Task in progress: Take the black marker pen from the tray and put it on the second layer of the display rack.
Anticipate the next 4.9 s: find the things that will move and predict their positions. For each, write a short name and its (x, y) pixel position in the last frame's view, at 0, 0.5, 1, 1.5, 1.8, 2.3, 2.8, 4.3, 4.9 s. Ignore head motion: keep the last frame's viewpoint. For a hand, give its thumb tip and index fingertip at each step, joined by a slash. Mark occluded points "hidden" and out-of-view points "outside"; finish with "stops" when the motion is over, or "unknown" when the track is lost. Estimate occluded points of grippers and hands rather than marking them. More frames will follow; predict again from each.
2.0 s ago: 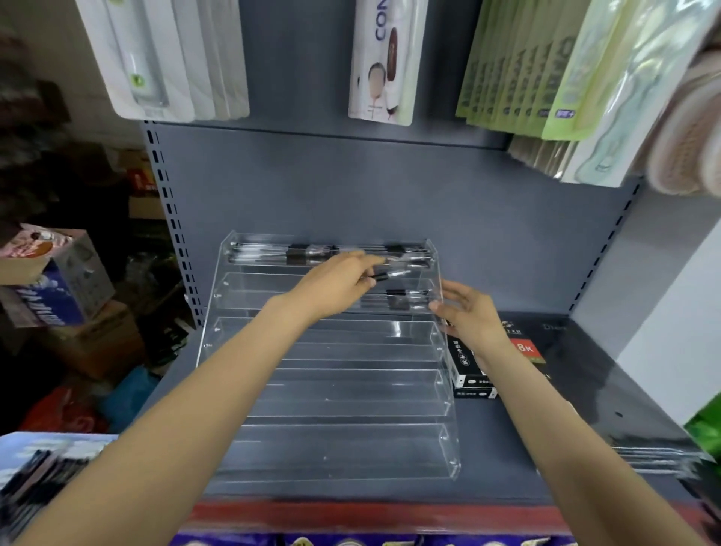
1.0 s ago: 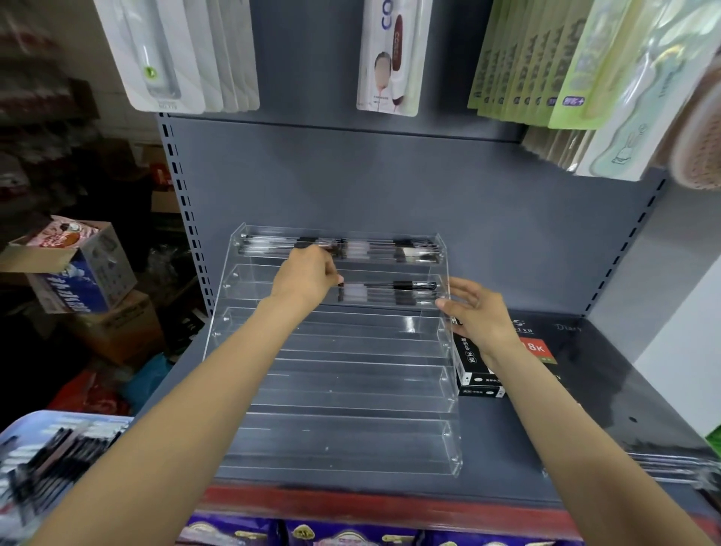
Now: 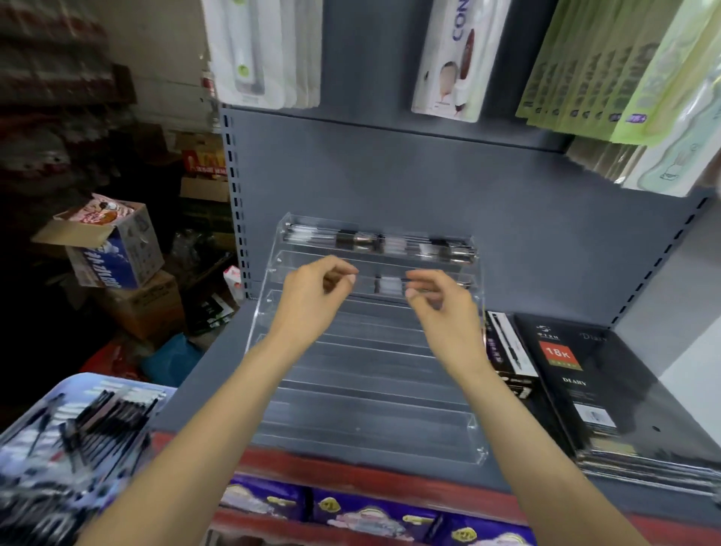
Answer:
black-capped clear pen: hidden hidden hidden (18, 481) (4, 480) (43, 377) (293, 291) (327, 269) hidden
black-capped clear pen: hidden hidden hidden hidden hidden (40, 371) (287, 285) (321, 248) (319, 269)
left hand: (350, 276)/(358, 273) (13, 433)/(18, 444) outside outside outside (70, 388)/(44, 419) (273, 288)/(284, 286) (289, 250)/(280, 213) (278, 267)/(276, 244)
right hand: (409, 290)/(405, 273) (51, 438)/(43, 435) (46, 497)/(82, 465) (65, 483)/(54, 499) (47, 482)/(34, 496) (68, 413)/(61, 417) (332, 291)/(326, 282) (366, 252)/(362, 246) (362, 271)/(361, 269)

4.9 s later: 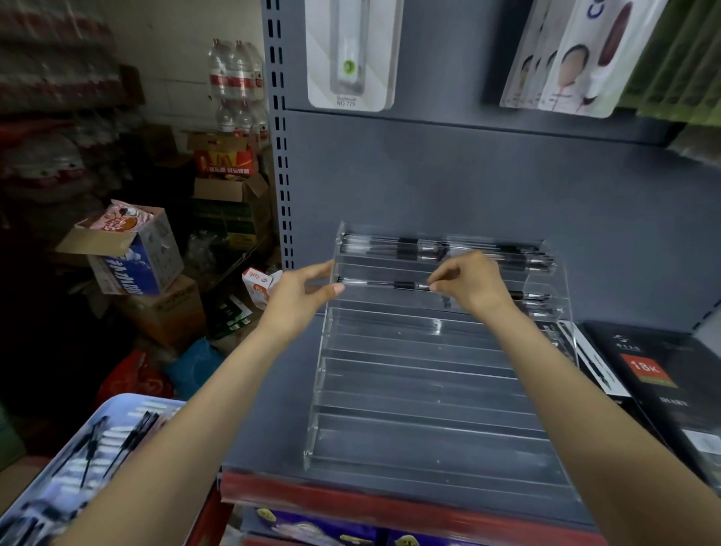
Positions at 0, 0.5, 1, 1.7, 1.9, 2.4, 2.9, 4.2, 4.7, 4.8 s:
black-capped clear pen: hidden hidden hidden hidden hidden (79, 515) (58, 449) (511, 296) stops
black-capped clear pen: hidden hidden hidden hidden hidden hidden (52, 447) (442, 270) (457, 268) (457, 266)
left hand: (343, 283)/(335, 257) (331, 278)/(331, 267) (136, 415)/(146, 414) outside/(25, 540) outside/(27, 544) outside/(28, 540) (61, 463)/(68, 493) (458, 286)/(459, 292) (470, 283)/(465, 286) (475, 283)/(466, 285)
right hand: (431, 284)/(428, 281) (428, 273)/(423, 269) (180, 419)/(176, 409) outside/(113, 528) outside/(106, 517) (103, 522)/(114, 533) (79, 495)/(81, 495) (565, 304)/(580, 273) (559, 310)/(556, 280) (558, 309)/(555, 280)

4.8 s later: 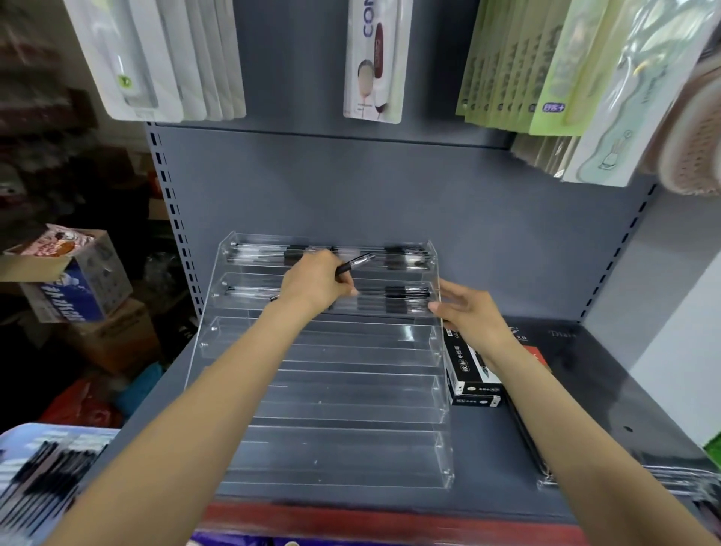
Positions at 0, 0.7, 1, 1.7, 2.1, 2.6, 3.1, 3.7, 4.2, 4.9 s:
black-capped clear pen: (338, 269) (392, 291) (381, 294) (381, 294) (381, 294) hidden hidden hidden hidden hidden
left hand: (354, 284)/(347, 287) (400, 294)/(401, 290) (363, 286)/(363, 282) (340, 281)/(336, 289) (328, 283)/(331, 277) outside outside outside outside outside
right hand: (428, 304)/(432, 277) (429, 306)/(431, 278) (430, 306)/(433, 277) (430, 306)/(432, 279) (392, 300)/(388, 278) (10, 477)/(6, 464) outside outside outside outside

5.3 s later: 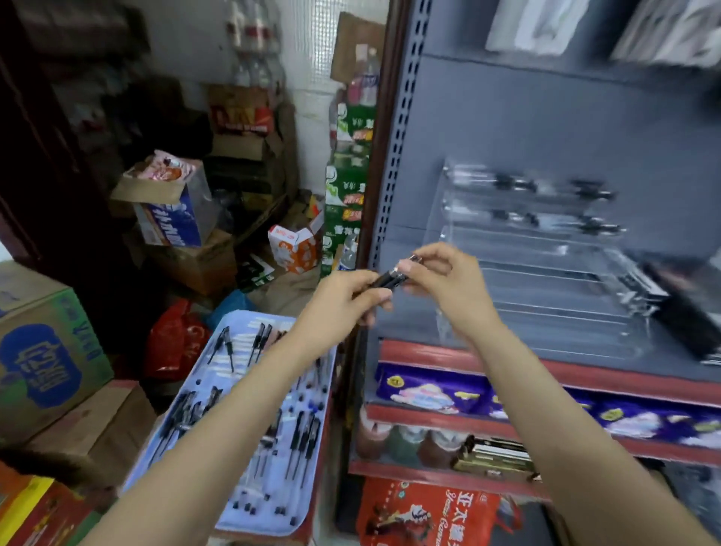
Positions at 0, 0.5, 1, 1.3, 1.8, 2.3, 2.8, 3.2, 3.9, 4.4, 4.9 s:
black-capped clear pen: (385, 281) (551, 200) (499, 206) (489, 210) (510, 204) hidden hidden hidden hidden hidden hidden
black-capped clear pen: (377, 283) (477, 187) (474, 186) (477, 192) (515, 186) (495, 206) (494, 208) (494, 208) hidden hidden hidden
left hand: (385, 290)/(388, 301) (486, 187)/(482, 191) (474, 187)/(476, 181) (476, 193)/(480, 189) (504, 189)/(505, 174) (459, 204)/(454, 198) (459, 205)/(449, 196) (464, 202)/(456, 185) (258, 373)/(261, 365) (297, 368)/(289, 364) (291, 360)/(290, 361)
right hand: (398, 264)/(406, 263) (595, 200)/(601, 193) (535, 203)/(536, 201) (531, 205)/(525, 207) (543, 185)/(540, 181) (529, 203)/(521, 199) (527, 201)/(510, 203) (518, 199)/(505, 201) (305, 363)/(298, 350) (313, 365)/(326, 359) (318, 362)/(324, 367)

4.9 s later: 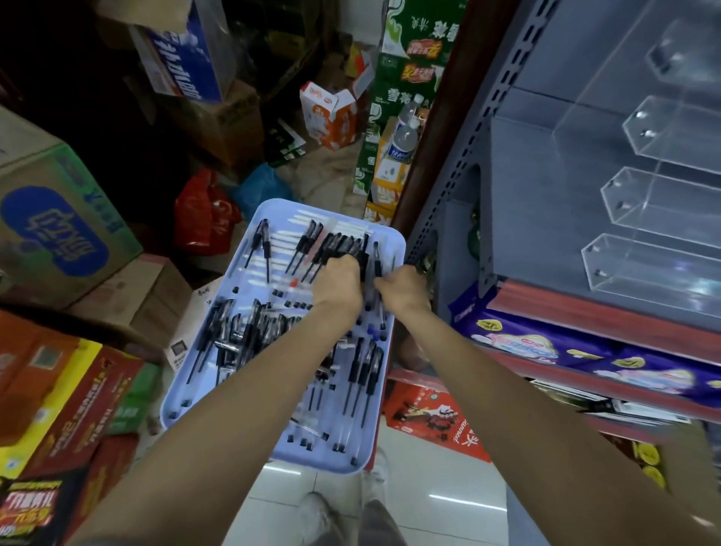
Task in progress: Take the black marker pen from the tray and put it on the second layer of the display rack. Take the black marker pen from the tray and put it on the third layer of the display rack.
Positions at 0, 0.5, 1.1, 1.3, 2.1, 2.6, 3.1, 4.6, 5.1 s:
black-capped clear pen: (379, 281) (374, 260) outside outside outside outside outside hidden hidden
black-capped clear pen: (363, 270) (339, 248) (627, 89) outside outside outside outside hidden hidden
left hand: (346, 277)/(343, 277) (336, 264)/(340, 279) (591, 124)/(587, 151) outside outside outside outside (314, 220)/(316, 213) (336, 271)/(327, 258)
right hand: (379, 283)/(389, 293) (372, 272)/(378, 287) (671, 122)/(700, 120) outside outside outside outside (358, 228)/(352, 212) (360, 269)/(368, 252)

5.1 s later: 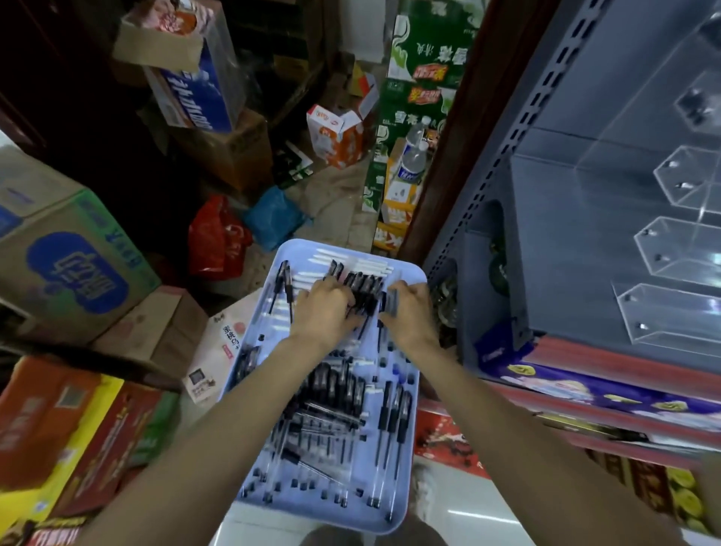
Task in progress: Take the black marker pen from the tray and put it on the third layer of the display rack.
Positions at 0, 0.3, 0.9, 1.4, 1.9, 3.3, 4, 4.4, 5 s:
black-capped clear pen: hidden hidden (376, 269) (671, 158) outside outside hidden hidden hidden
black-capped clear pen: hidden hidden (364, 280) (559, 149) outside outside outside outside outside
left hand: (359, 314)/(349, 300) (364, 312)/(349, 310) (375, 289)/(357, 303) (561, 160)/(564, 174) outside outside outside outside outside
right hand: (381, 310)/(389, 290) (384, 314)/(393, 294) (382, 256)/(384, 242) (692, 147)/outside outside outside outside outside outside

